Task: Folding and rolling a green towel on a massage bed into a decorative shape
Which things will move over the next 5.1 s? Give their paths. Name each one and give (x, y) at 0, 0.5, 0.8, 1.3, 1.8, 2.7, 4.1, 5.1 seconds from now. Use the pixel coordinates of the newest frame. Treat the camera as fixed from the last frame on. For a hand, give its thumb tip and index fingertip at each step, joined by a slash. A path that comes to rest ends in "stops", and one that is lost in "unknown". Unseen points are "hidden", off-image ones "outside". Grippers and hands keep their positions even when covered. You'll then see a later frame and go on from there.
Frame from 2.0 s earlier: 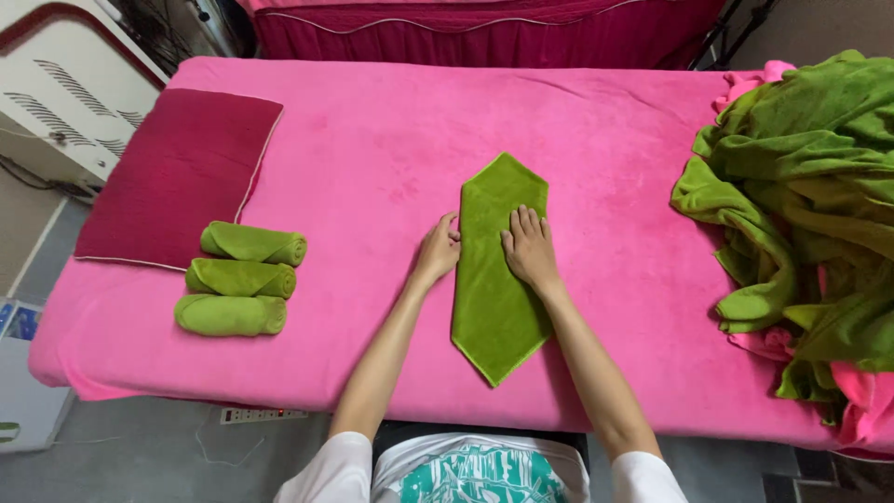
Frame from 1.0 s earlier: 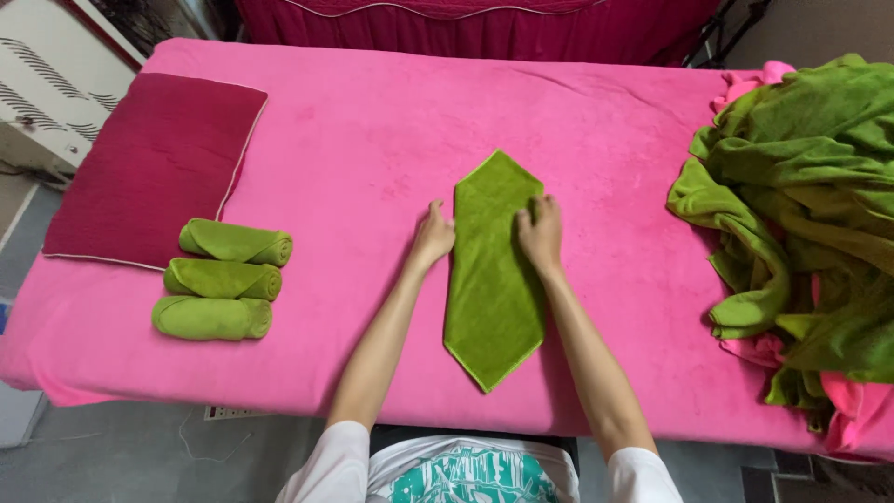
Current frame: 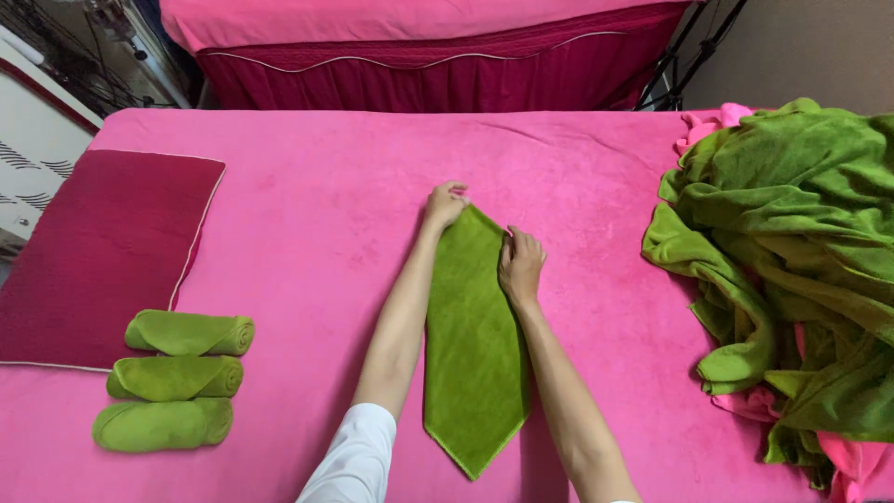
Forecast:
left hand: (473, 201)/(470, 188) (447, 208)/(447, 200) (436, 246)/(432, 230) (460, 277)/(451, 253) (457, 250)/(451, 224) (461, 231)/(455, 226) (461, 273)/(453, 253) (463, 366)/(452, 333)
right hand: (506, 241)/(506, 228) (508, 241)/(511, 240) (508, 242)/(513, 240) (468, 276)/(470, 255) (461, 249)/(464, 226) (459, 230)/(460, 211) (467, 265)/(475, 243) (497, 354)/(503, 324)

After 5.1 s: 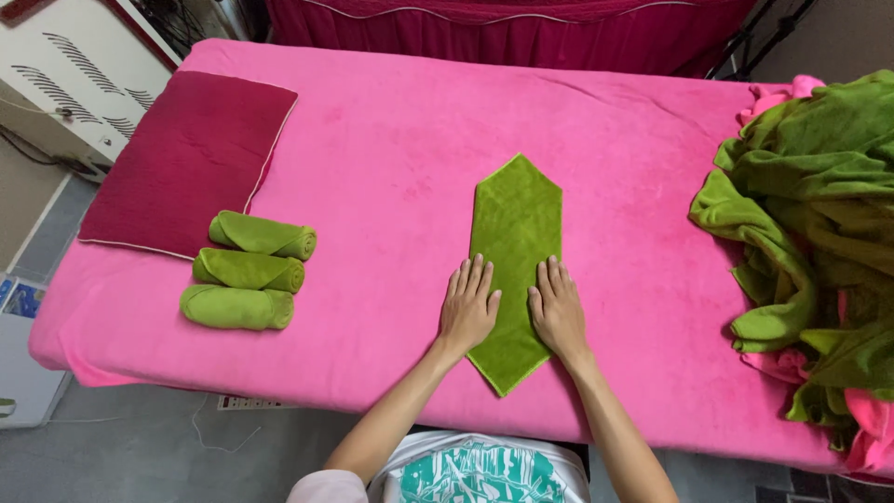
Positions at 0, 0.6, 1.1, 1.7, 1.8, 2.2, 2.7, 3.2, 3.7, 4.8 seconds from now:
green towel: (514, 272) (511, 270) (511, 267) (513, 261) (512, 261) (514, 256) stops
left hand: (499, 293)/(491, 264) (469, 361)/(489, 330) (482, 383)/(509, 349) (498, 353)/(503, 322) (502, 351)/(502, 316) (501, 359)/(502, 356) (498, 359)/(501, 355) (496, 353)/(502, 347) (498, 349)/(500, 342) (496, 346)/(501, 337)
right hand: (531, 288)/(539, 262) (534, 368)/(523, 331) (515, 372)/(515, 360) (522, 361)/(524, 353) (523, 359)/(523, 347) (528, 359)/(516, 357) (521, 360)/(518, 357) (517, 354)/(511, 354) (515, 348)/(511, 344) (520, 353)/(509, 337)

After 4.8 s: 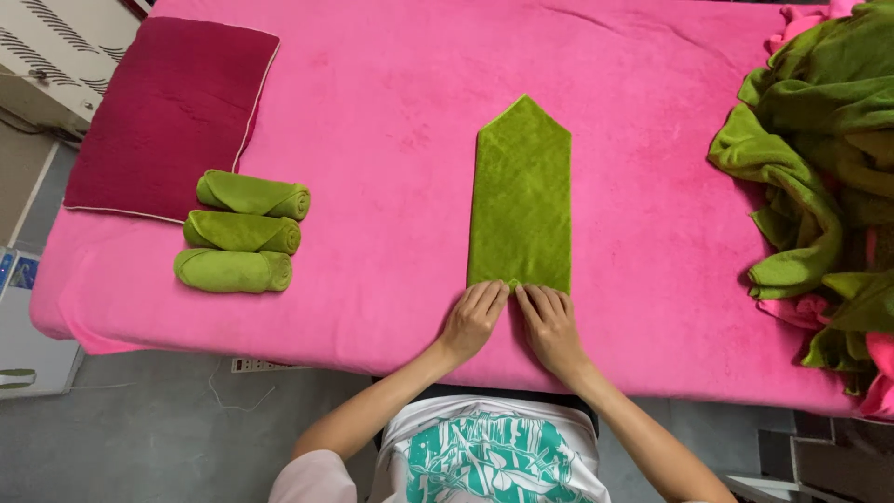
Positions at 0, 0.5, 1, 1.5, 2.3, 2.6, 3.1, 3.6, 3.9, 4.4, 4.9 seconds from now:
green towel: (521, 200) (521, 199) (521, 196) (522, 196) (521, 195) (521, 197) (521, 195) (519, 192) (519, 191) (516, 188) (513, 183)
left hand: (502, 299)/(507, 290) (498, 295)/(505, 283) (505, 273)/(503, 274) (505, 280)/(503, 269) (501, 266)/(499, 263) (501, 278)/(501, 269) (494, 276)/(497, 264) (494, 267)/(498, 256) (494, 254)/(497, 257) (494, 249)/(501, 248) (493, 244)/(500, 235)
right hand: (527, 305)/(515, 289) (524, 289)/(520, 282) (525, 277)/(528, 273) (528, 283)/(525, 272) (536, 270)/(545, 264) (551, 287)/(550, 271) (562, 266)/(554, 261) (519, 272)/(526, 256) (528, 257)/(530, 258) (524, 249)/(532, 250) (533, 249)/(529, 243)

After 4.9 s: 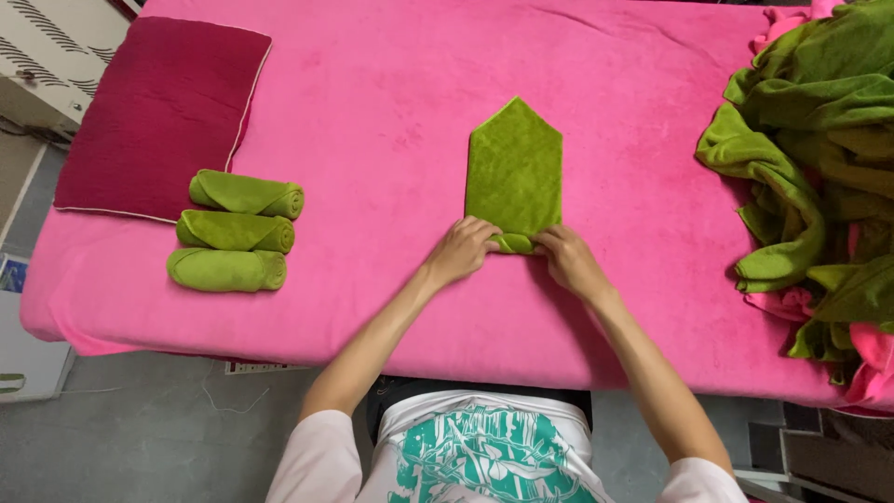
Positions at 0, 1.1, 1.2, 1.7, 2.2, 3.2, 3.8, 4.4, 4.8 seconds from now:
green towel: (514, 180) (517, 182) (518, 185) (517, 183) (516, 177) (516, 167) (518, 160) (519, 160) (517, 153)
left hand: (494, 241)/(502, 232) (489, 243)/(495, 233) (488, 244)/(496, 236) (490, 235)/(503, 230) (503, 225)/(508, 217) (505, 222)/(503, 197) (509, 198)/(504, 184) (497, 200)/(494, 174) (494, 203)/(497, 165)
right hand: (534, 246)/(531, 240) (552, 249)/(556, 223) (554, 251)/(555, 226) (531, 250)/(528, 229) (524, 219)/(533, 228) (522, 190)/(536, 208) (519, 191)/(528, 186) (524, 169)/(532, 187) (515, 177)/(523, 170)

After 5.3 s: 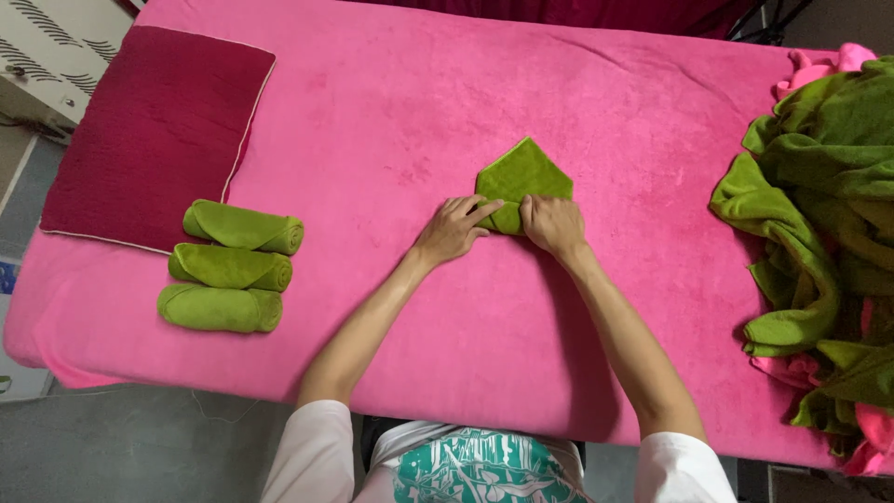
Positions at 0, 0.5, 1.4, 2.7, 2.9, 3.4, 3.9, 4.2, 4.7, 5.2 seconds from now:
green towel: (524, 193) (526, 186) (525, 175) (538, 192) (530, 212) (507, 278) (503, 276) stops
left hand: (491, 233)/(503, 204) (497, 215)/(505, 190) (498, 174)/(486, 170) (524, 212)/(542, 174) (522, 233)/(534, 200) (498, 293)/(508, 268) (493, 265)/(497, 264) (495, 285)/(496, 283) (498, 271)/(505, 257) (498, 264)/(501, 260)
right hand: (524, 199)/(534, 215) (517, 206)/(524, 191) (502, 176)/(512, 160) (574, 186)/(584, 177) (573, 196)/(576, 194) (549, 273)/(555, 257) (491, 291)/(504, 281) (498, 286)/(506, 262) (506, 276)/(507, 267) (511, 274)/(510, 263)

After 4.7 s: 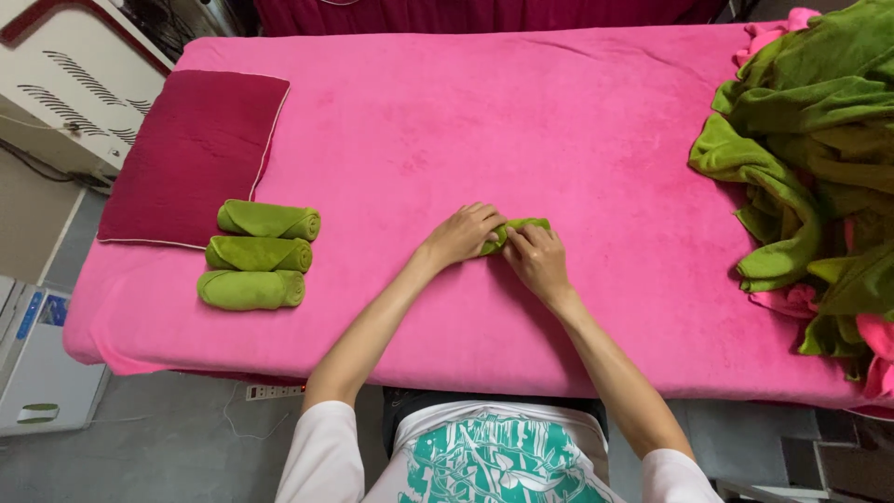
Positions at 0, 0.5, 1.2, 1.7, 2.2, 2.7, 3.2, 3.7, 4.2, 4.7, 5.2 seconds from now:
green towel: (503, 236) (502, 235) (503, 232) (503, 233) (500, 233) (493, 234) (499, 258) (501, 250) stops
left hand: (500, 237)/(504, 224) (499, 229)/(501, 226) (494, 219)/(510, 210) (490, 234)/(500, 222) (495, 241)/(494, 220) (489, 255)/(495, 221) (506, 266)/(511, 245) (515, 277)/(515, 234) (515, 266)/(515, 224) (516, 263)/(524, 222) (513, 261)/(529, 228)
right hand: (507, 240)/(506, 230) (511, 237)/(508, 226) (507, 228)/(507, 221) (508, 241)/(510, 229) (501, 244)/(498, 229) (501, 251)/(497, 224) (536, 263)/(546, 243) (537, 257)/(550, 240) (543, 250)/(548, 232) stops

